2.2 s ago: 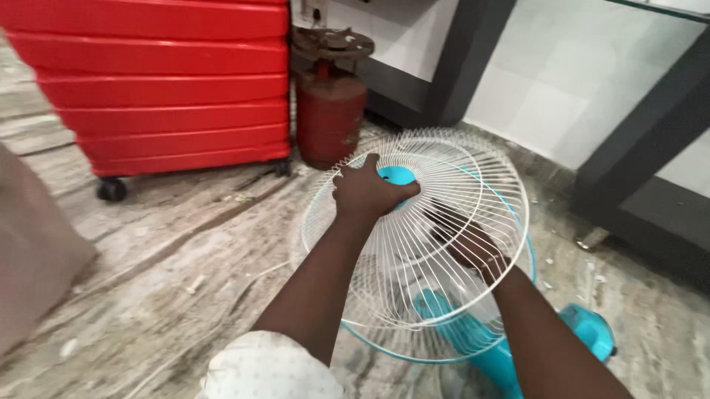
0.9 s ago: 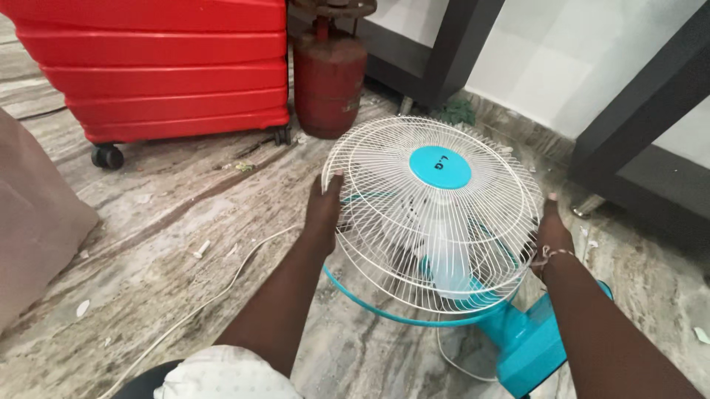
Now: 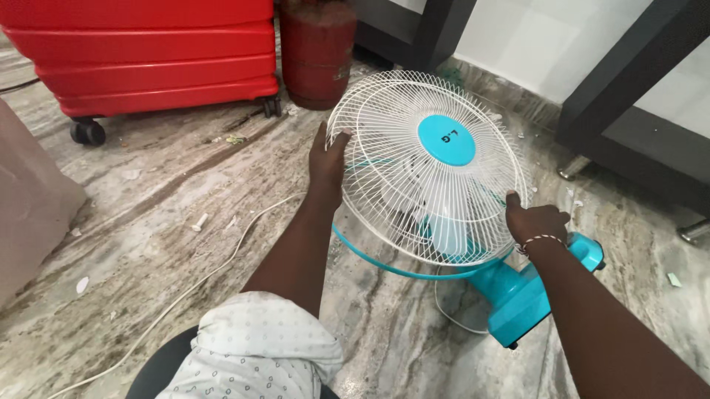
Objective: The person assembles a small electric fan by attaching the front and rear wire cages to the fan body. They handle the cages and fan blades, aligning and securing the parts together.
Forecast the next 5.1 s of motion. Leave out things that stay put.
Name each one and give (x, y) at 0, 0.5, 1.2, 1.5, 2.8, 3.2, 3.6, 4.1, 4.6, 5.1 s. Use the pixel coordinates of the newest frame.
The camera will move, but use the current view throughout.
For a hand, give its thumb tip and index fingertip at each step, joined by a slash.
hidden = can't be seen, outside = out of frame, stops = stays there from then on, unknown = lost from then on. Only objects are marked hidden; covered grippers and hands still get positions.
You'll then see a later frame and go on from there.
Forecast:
white front wire cage with blue LG badge: (437, 155) (454, 156) (426, 162) (430, 164) (443, 161) (438, 166) (443, 168) (444, 165) (445, 161) (445, 156)
left hand: (347, 134)/(333, 120) (383, 120)/(360, 108) (324, 148)/(325, 157) (328, 150)/(336, 154) (334, 166)/(333, 167) (331, 163)/(324, 173) (342, 161)/(315, 170) (360, 168)/(323, 169) (365, 167)/(341, 155) (363, 157)/(337, 148)
right hand: (511, 191)/(548, 216) (505, 201)/(529, 208) (412, 214)/(443, 160) (414, 205)/(439, 151) (426, 199)/(448, 160) (425, 203)/(444, 165) (422, 208)/(444, 167) (424, 215)/(445, 169) (422, 207)/(442, 164) (433, 194)/(447, 158)

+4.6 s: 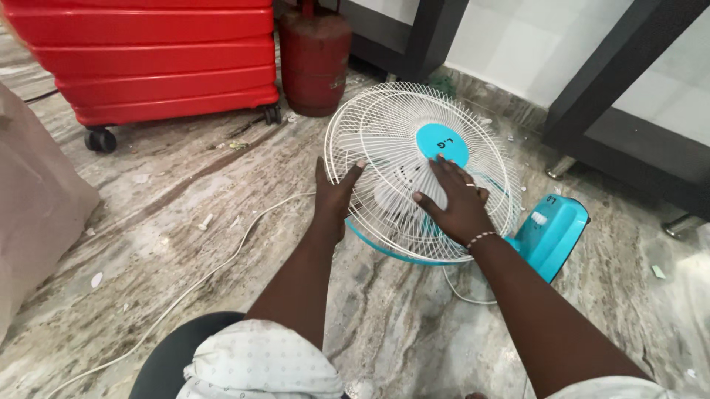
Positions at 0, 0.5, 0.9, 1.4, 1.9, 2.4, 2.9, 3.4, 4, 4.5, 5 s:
turquoise plastic rim ring: (390, 254) (390, 254) (390, 254) (390, 254) (394, 250) (385, 222) (383, 218) (385, 220) (384, 218) (380, 215) (376, 217)
left hand: (361, 165)/(339, 155) (358, 156)/(335, 149) (337, 162)/(322, 172) (324, 166)/(338, 169) (356, 215)/(362, 216) (343, 158)/(325, 154) (332, 154)/(324, 147) (335, 153)/(326, 147) (336, 154)/(326, 148) (331, 152)/(324, 147) (328, 147)/(325, 143)
right hand: (413, 200)/(431, 162) (423, 188)/(435, 156) (436, 187)/(450, 157) (413, 187)/(432, 152) (400, 178)/(419, 143) (403, 173)/(423, 141) (408, 172)/(422, 141) (408, 171)/(417, 145) (421, 151)/(443, 134) (416, 138)/(447, 127) (414, 139)/(448, 132)

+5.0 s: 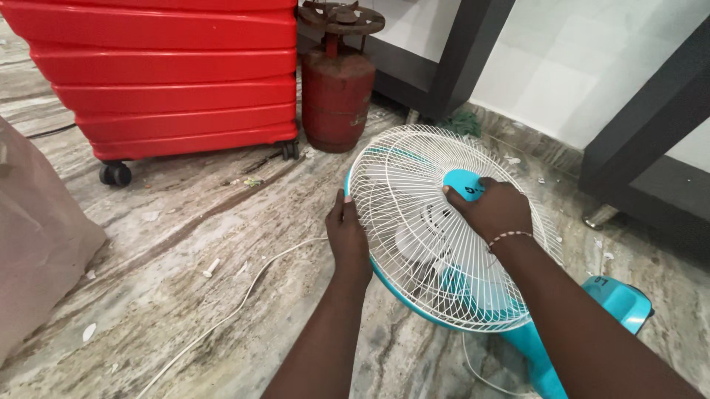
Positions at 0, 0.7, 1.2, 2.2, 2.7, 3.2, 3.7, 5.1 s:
white front wire cage with blue LG badge: (455, 206) (459, 209) (457, 206) (469, 190) (479, 186) (453, 196) (465, 195) (463, 169)
turquoise table fan body with rear cage and blades: (457, 284) (462, 284) (462, 282) (478, 264) (488, 263) (496, 289) (488, 283) (476, 277)
turquoise plastic rim ring: (402, 298) (408, 294) (412, 287) (467, 231) (489, 208) (480, 225) (462, 220) (452, 211)
left hand: (350, 198)/(346, 191) (353, 200)/(346, 192) (358, 201)/(348, 190) (431, 152)/(384, 149) (439, 142)/(390, 143) (437, 172)/(377, 169) (401, 199)/(401, 175) (399, 183)/(400, 168)
right hand: (445, 193)/(482, 185) (449, 191)/(485, 186) (453, 195)/(482, 176) (488, 173)/(487, 173) (525, 183)/(511, 185) (516, 256)/(522, 233) (509, 259)/(520, 246) (504, 255)/(510, 249)

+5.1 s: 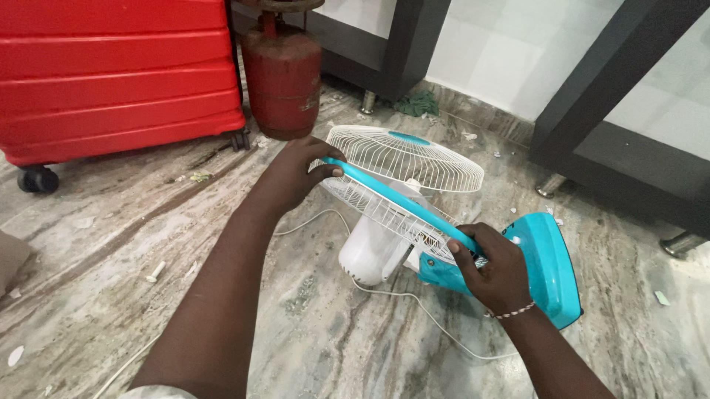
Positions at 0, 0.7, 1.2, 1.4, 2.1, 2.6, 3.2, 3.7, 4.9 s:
white front wire cage with blue LG badge: (406, 155) (398, 147) (461, 92) (470, 111) (422, 165) (425, 172) (414, 177) (412, 177) (404, 173)
turquoise table fan body with rear cage and blades: (428, 264) (427, 252) (433, 249) (441, 255) (436, 257) (437, 256) (435, 262) stops
turquoise plastic rim ring: (397, 201) (405, 207) (405, 215) (408, 219) (406, 208) stops
left hand: (341, 175)/(342, 159) (342, 175)/(344, 159) (338, 180)/(343, 162) (338, 179)/(342, 163) (342, 175)/(339, 154) (344, 171)/(339, 144) (343, 177)/(344, 156) (339, 185)/(354, 156) (341, 184)/(362, 165)
right hand: (451, 242)/(457, 235) (441, 198)/(426, 142) (538, 93)/(533, 75) (563, 124)/(561, 98) (463, 221)/(464, 172) (462, 225)/(462, 180) (454, 245)/(454, 204) (450, 246)/(452, 210) (448, 241)/(446, 211)

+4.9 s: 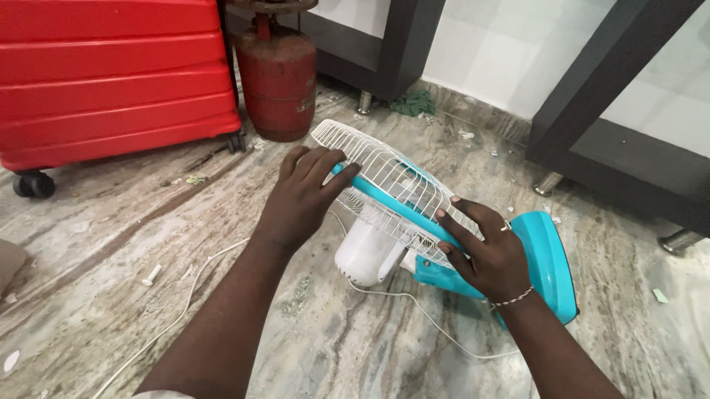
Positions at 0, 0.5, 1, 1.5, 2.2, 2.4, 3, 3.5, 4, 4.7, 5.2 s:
white front wire cage with blue LG badge: (394, 175) (393, 179) (397, 183) (401, 187) (411, 190) (407, 188) (394, 186) (407, 193) (407, 194) (405, 194) (395, 182)
left hand: (333, 186)/(353, 168) (346, 190)/(346, 171) (345, 185)/(346, 166) (345, 187)/(348, 168) (346, 184)/(350, 166) (346, 187)/(349, 168) (336, 189)/(340, 171) (339, 193)/(345, 168) (341, 191)/(344, 171) (339, 186)/(337, 163) (337, 184)/(332, 168)
right hand: (440, 242)/(438, 213) (443, 240)/(440, 214) (435, 244)/(438, 223) (441, 237)/(439, 188) (430, 182)/(430, 183) (418, 178)/(422, 172) (363, 178)/(389, 173) (374, 196)/(397, 170) (376, 180)/(406, 168) (372, 174)/(402, 176) (385, 187)/(400, 149)

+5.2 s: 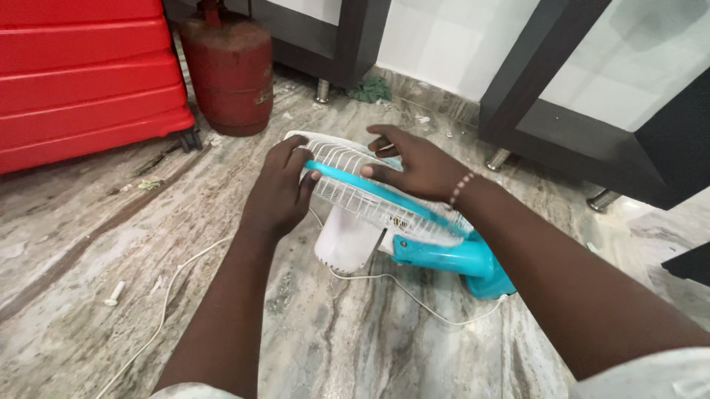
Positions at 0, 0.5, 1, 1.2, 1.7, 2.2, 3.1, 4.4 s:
white front wire cage with blue LG badge: (372, 166) (368, 167) (349, 159) (348, 153) (389, 130) (383, 150) (374, 168) (358, 161)
left hand: (316, 173)/(310, 157) (320, 173)/(311, 153) (321, 171)/(311, 149) (322, 172)/(309, 141) (323, 173)/(317, 140) (324, 170)/(311, 127) (319, 178)/(318, 157) (325, 189)/(324, 167)
right hand: (365, 172)/(372, 136) (390, 179)/(379, 169) (391, 211)/(378, 159) (400, 198)/(383, 143) (455, 121)/(446, 106) (444, 149)/(433, 129) (416, 229)/(420, 179) (390, 204)/(376, 147)

